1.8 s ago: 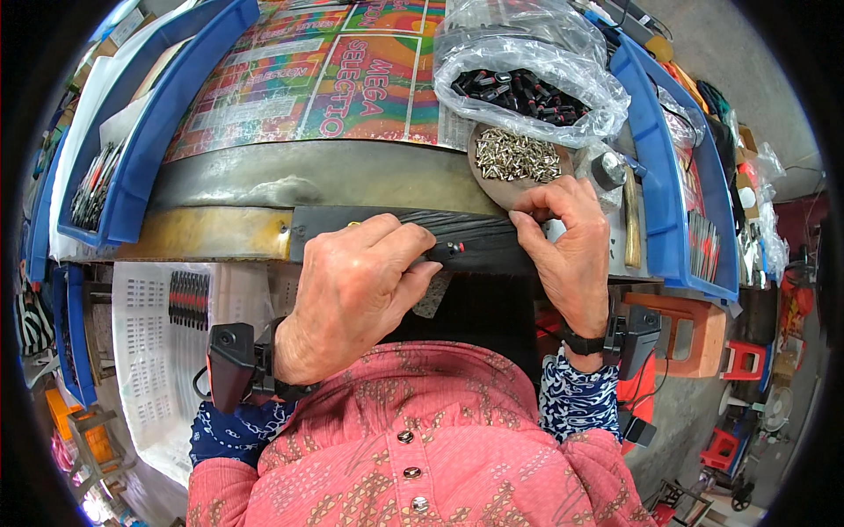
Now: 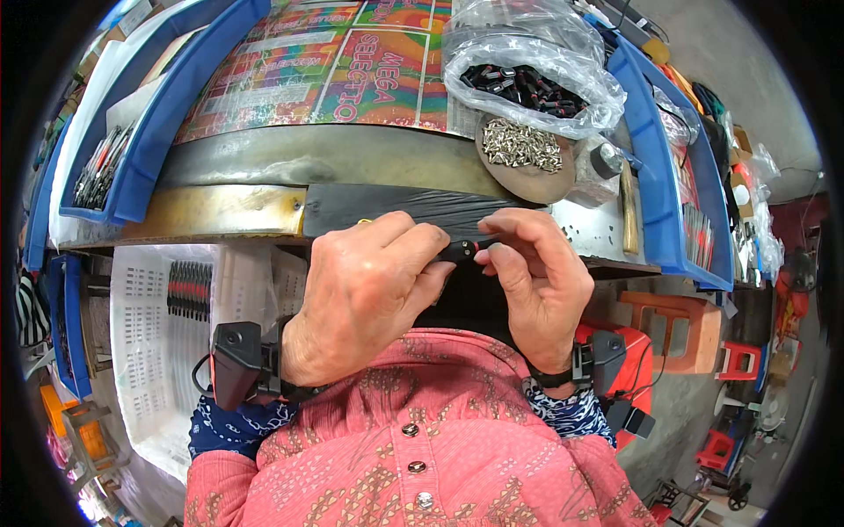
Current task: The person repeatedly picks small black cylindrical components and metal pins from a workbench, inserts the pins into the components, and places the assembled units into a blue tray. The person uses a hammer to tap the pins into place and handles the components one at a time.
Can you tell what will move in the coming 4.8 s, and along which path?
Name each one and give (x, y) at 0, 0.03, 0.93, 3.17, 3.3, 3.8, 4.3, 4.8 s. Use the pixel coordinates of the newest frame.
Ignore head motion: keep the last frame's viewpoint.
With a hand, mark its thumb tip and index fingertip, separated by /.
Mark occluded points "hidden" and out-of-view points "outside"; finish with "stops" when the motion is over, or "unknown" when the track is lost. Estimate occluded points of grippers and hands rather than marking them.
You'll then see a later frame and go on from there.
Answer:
black and red tweezers with end cap: (456, 252) (456, 253) (455, 259) (318, 20) (325, 16) (336, 9) stops
left hand: (438, 269)/(433, 251) (438, 270)/(433, 252) (429, 270)/(440, 251) (309, 26)/(313, 14) (316, 22)/(321, 11) (323, 15)/(333, 5) (331, 8)/outside (256, 65)/(261, 55)
right hand: (489, 243)/(493, 218) (488, 244)/(487, 223) (465, 243)/(451, 244) (534, 223)/(535, 215) (522, 234)/(529, 223) (531, 229)/(532, 217) (525, 235)/(530, 222) (544, 219)/(540, 214)

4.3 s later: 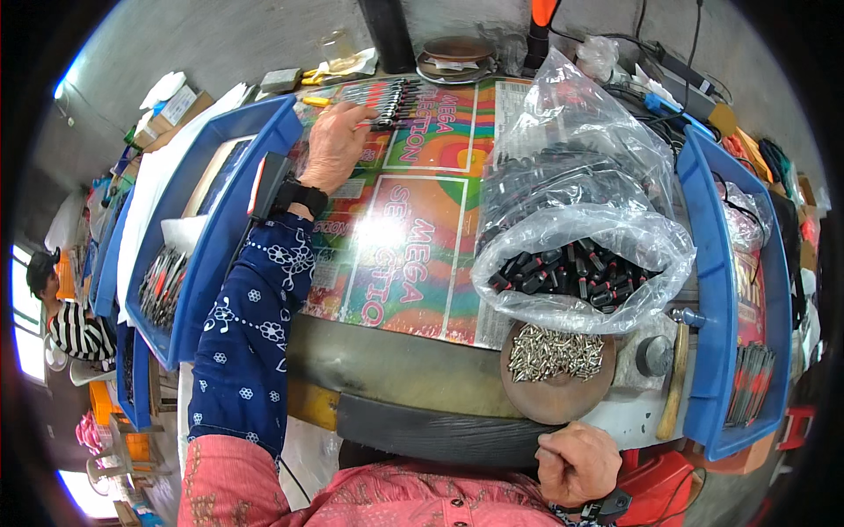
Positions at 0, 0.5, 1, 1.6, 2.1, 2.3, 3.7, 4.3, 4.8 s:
black and red tweezer half: hidden hidden hidden hidden hidden hidden (300, 348) (432, 470) (442, 487)
black and red tweezer half: hidden hidden hidden hidden hidden hidden (742, 411) (505, 484) (460, 483)
left hand: (365, 128)/(374, 115) (281, 241)/(284, 228) (177, 249)/(179, 244) (186, 235)/(185, 239) (179, 219)/(176, 219) (176, 215)/(173, 216) (289, 369)/(294, 359) (421, 483)/(426, 471) (443, 487)/(451, 479)
right hand: (538, 444)/(546, 436) (572, 413)/(570, 406) (573, 401)/(570, 398) (549, 426)/(552, 426) (717, 410)/(720, 407) (750, 374)/(748, 372) (743, 405)/(746, 396) (484, 492)/(493, 469) (440, 492)/(454, 447)

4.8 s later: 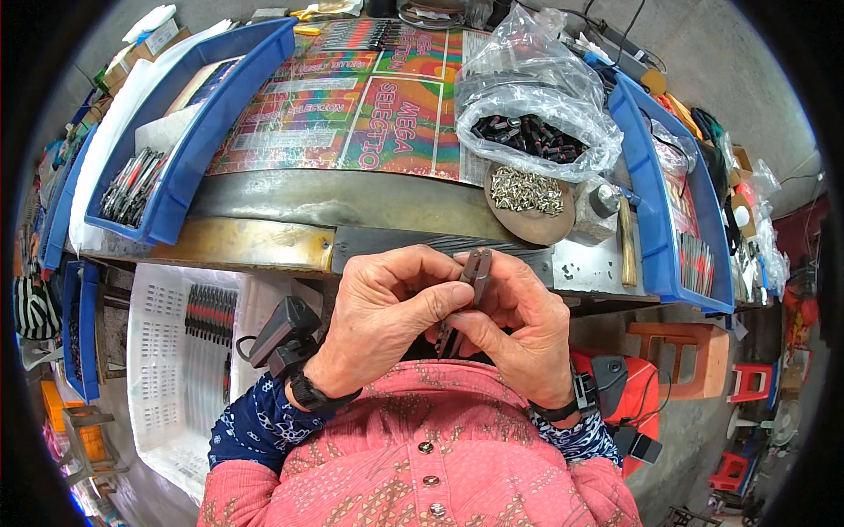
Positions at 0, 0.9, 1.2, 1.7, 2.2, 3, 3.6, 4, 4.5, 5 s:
black and red tweezer half: (460, 292) (464, 288) (468, 280) (489, 180) (491, 145) (457, 283) (468, 240) (480, 231) (453, 237) (462, 233)
black and red tweezer half: (473, 295) (475, 293) (479, 286) (500, 184) (502, 149) (462, 287) (472, 243) (483, 234) (457, 239) (466, 236)
left hand: (463, 287)/(467, 284) (464, 293)/(469, 292) (470, 280)/(471, 284) (502, 155)/(503, 156) (508, 112)/(509, 116) (487, 247)/(486, 255) (486, 253)/(480, 229) (473, 245)/(477, 233) (440, 249)/(450, 241) (451, 256)/(459, 223)
right hand: (453, 314)/(464, 249) (454, 321)/(457, 255) (456, 309)/(460, 244) (480, 193)/(481, 124) (478, 148)/(481, 99) (502, 224)/(494, 211) (493, 228)/(498, 212) (484, 237)/(490, 215) (458, 243)/(466, 219) (461, 239)/(469, 218)

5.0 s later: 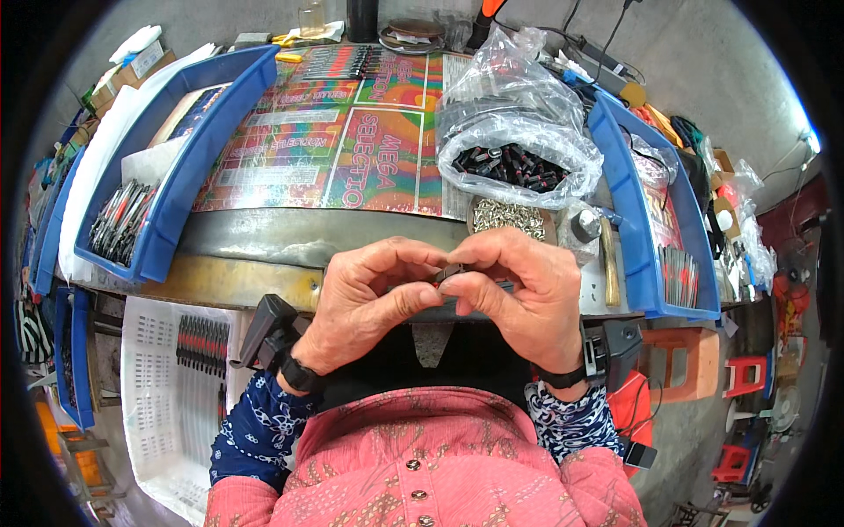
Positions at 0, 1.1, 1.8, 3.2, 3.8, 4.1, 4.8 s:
black and red tweezer half: (446, 274) (407, 269) (410, 277) (445, 343) (435, 353) (433, 357) (430, 366)
black and red tweezer half: (450, 277) (410, 273) (412, 281) (446, 345) (436, 355) (434, 359) (431, 367)
black plastic end cap: hidden hidden (508, 159) (470, 337) (458, 348) (453, 352) (448, 362)
left hand: (437, 297)/(443, 262) (418, 281)/(415, 256) (418, 289)/(415, 266) (453, 351)/(458, 330) (442, 362)/(444, 343) (439, 365)/(441, 345) (434, 375)/(435, 355)
right hand: (446, 281)/(452, 261) (507, 165)/(493, 154) (506, 160)/(510, 150) (485, 330)/(478, 319) (459, 360)/(457, 333) (457, 361)/(455, 340) (454, 366)/(452, 351)

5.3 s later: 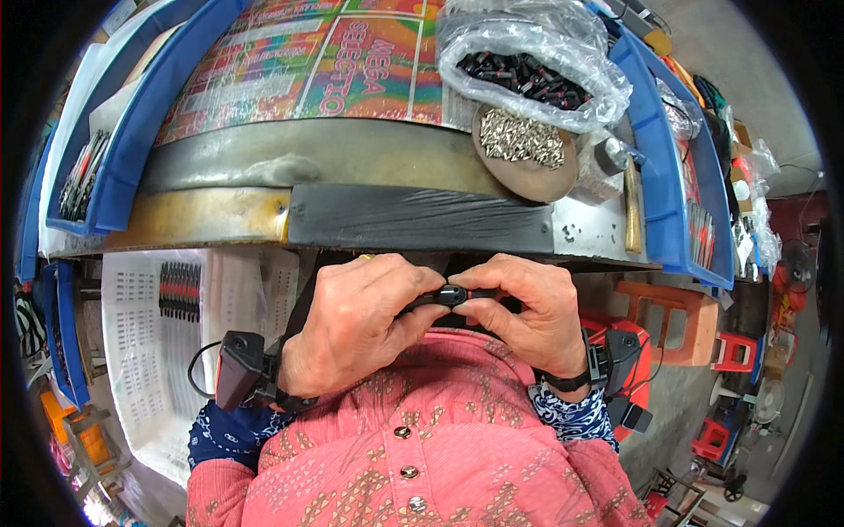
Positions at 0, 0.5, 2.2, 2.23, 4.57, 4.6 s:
black and red tweezer half: (425, 299) (407, 258) hidden hidden hidden hidden
black and red tweezer half: (426, 300) (410, 261) hidden hidden hidden hidden
black plastic end cap: (451, 295) (443, 249) (455, 273) (455, 273) (460, 242) (459, 239)
small metal pin: hidden hidden (465, 261) (465, 261) (461, 239) (460, 236)
left hand: (434, 308)/(433, 285) (424, 268)/(422, 240) (436, 291)/(438, 267) (436, 292)/(438, 267) (433, 261)/(436, 236) (431, 258)/(433, 233)
right hand: (459, 301)/(456, 274) (531, 195)/(542, 164) (469, 264)/(473, 253) (468, 264)/(473, 254) (521, 205)/(530, 188) (531, 194)/(541, 174)

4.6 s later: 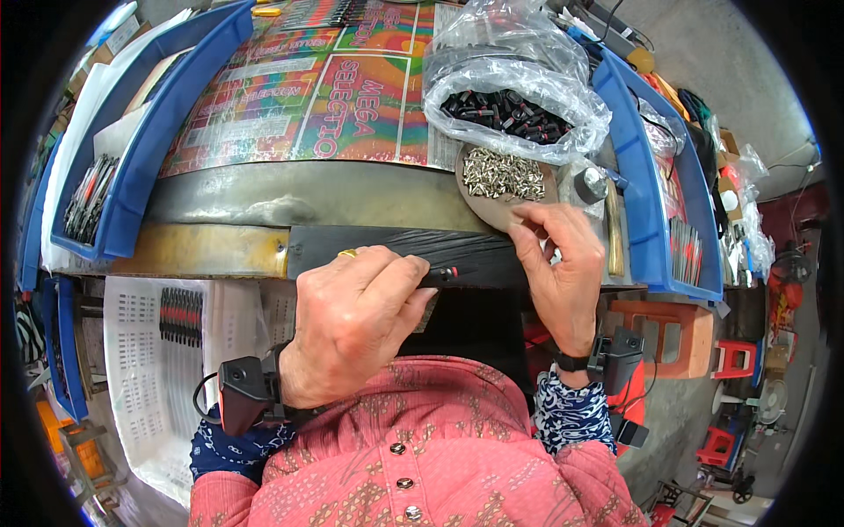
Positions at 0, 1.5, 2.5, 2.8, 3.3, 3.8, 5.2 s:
black plastic end cap: (443, 274) (437, 278) (437, 288) (435, 288) (440, 289) (435, 301) (441, 297)
small metal pin: hidden (491, 250) (447, 283) (447, 285) (448, 288) hidden hidden
left hand: (418, 292)/(419, 270) (418, 299)/(407, 277) (413, 306)/(415, 283) (412, 303)/(416, 281) (414, 306)/(417, 285) (416, 312)/(420, 297) (426, 312)/(425, 296)
right hand: (512, 228)/(521, 209) (500, 254)/(506, 246) (451, 292)/(461, 282) (446, 295)/(456, 286) (459, 289)/(450, 271) (442, 288)/(445, 292) (450, 291)/(447, 285)

